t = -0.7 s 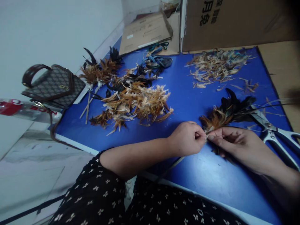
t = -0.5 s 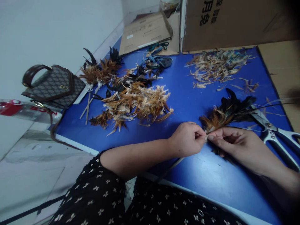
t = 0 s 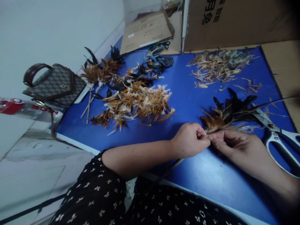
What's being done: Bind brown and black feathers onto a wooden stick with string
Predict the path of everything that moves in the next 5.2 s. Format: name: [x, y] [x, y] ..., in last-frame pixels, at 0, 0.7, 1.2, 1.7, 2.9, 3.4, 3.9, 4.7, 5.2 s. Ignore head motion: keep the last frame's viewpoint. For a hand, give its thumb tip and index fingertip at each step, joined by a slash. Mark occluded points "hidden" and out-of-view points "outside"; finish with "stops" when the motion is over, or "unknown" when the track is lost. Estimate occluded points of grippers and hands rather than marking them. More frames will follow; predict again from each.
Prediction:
wooden stick with brown and black feathers: [217, 124] [218, 126] [216, 125] [217, 127] [171, 69] [154, 54] [165, 37] [200, 54] [201, 62]
large metal scissors: [274, 131] [274, 131] [274, 131] [274, 131] [274, 131] [274, 131] [208, 134] [203, 134] [209, 134]
thin white string: hidden hidden hidden hidden [266, 84] [235, 83] [241, 100] [280, 129] [286, 129]
left hand: [208, 142]/[204, 138] [205, 144]/[199, 140] [204, 140]/[200, 143] [196, 147]/[204, 144] [178, 74]/[174, 87] [156, 63]/[153, 78] [167, 64]/[159, 75] [185, 90]/[177, 93] [184, 96]/[179, 98]
right hand: [209, 139]/[208, 142] [215, 138]/[216, 143] [213, 140]/[215, 143] [215, 141]/[218, 146] unknown

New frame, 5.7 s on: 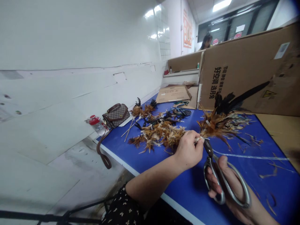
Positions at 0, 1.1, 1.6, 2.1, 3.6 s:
wooden stick with brown and black feathers: [211, 127] [198, 129] [186, 128] [204, 139] [204, 147]
large metal scissors: [215, 162] hidden [262, 168] stops
thin white string: [246, 157] [233, 155] [222, 154] [235, 154] [240, 155]
left hand: [202, 140]/[200, 140] [192, 140]/[191, 140] [186, 135]/[183, 137] [199, 147]/[195, 145] [200, 160]/[199, 154]

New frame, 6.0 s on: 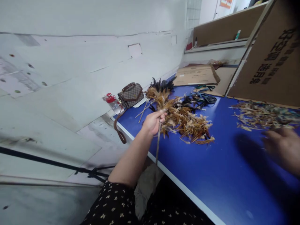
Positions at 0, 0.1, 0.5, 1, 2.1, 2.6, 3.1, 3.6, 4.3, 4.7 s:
wooden stick with brown and black feathers: [161, 105] [160, 105] [184, 104] [259, 109] outside outside outside outside [244, 55] [249, 53]
thin white string: hidden hidden [262, 146] hidden outside outside outside outside outside [295, 159]
left hand: [165, 111]/[164, 114] [165, 111]/[163, 114] [188, 108]/[184, 113] [266, 117]/[250, 125] outside outside outside outside [232, 79]/[227, 80] [239, 77]/[232, 80]

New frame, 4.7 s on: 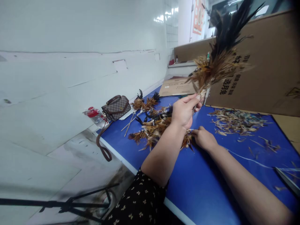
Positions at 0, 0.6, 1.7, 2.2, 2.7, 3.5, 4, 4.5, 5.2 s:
wooden stick with brown and black feathers: [207, 75] [232, 93] [244, 97] [220, 86] [199, 75] [210, 76] [225, 87] [247, 98] [247, 100]
thin white string: [251, 160] [239, 154] [238, 153] [246, 157] [256, 163] [256, 168] [244, 163] [248, 164] [244, 163]
clump of brown feathers: hidden hidden hidden [183, 135] [189, 138] [196, 145] [221, 155] stops
small tuft of brown feathers: hidden hidden hidden hidden hidden [210, 136] [225, 126] [255, 106] [254, 106]
left hand: [204, 93]/[200, 95] [229, 106]/[221, 110] [229, 113]/[233, 117] unknown
right hand: [194, 134]/[191, 135] [235, 108]/[235, 116] [227, 111]/[231, 115] [192, 135]/[189, 134] [193, 145]/[189, 146] [195, 142]/[196, 145] unknown

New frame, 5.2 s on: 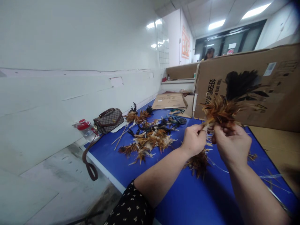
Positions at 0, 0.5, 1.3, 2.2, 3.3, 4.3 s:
wooden stick with brown and black feathers: [217, 114] [215, 114] [213, 112] [212, 115] [224, 120] [219, 118]
thin white string: [221, 169] [221, 169] [219, 168] hidden [230, 171] [231, 172]
left hand: [208, 129]/[210, 135] [206, 126]/[211, 129] [208, 122]/[204, 129] [212, 124]/[207, 132] [219, 135]/[212, 138] [218, 127]/[210, 136]
right hand: [213, 124]/[216, 126] [204, 125]/[208, 129] [209, 123]/[211, 126] [208, 129]/[209, 131] [217, 129]/[214, 131] [210, 126]/[217, 135]

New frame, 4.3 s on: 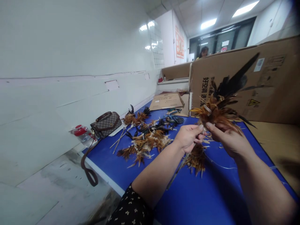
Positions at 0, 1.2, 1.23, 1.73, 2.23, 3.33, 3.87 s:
wooden stick with brown and black feathers: [212, 116] [195, 130] [192, 131] [180, 133] [179, 133] [188, 138] [189, 139]
left hand: [211, 125]/[204, 134] [196, 138]/[192, 146] [194, 139]/[190, 147] [180, 141]/[180, 146] [180, 139]/[177, 147] [190, 145]/[186, 154] [190, 149]/[185, 156]
right hand: [204, 124]/[211, 132] [191, 129]/[203, 141] [189, 131]/[200, 142] [190, 150]/[191, 153] [192, 149]/[192, 151] [189, 147]/[188, 149] [190, 145]/[190, 148]

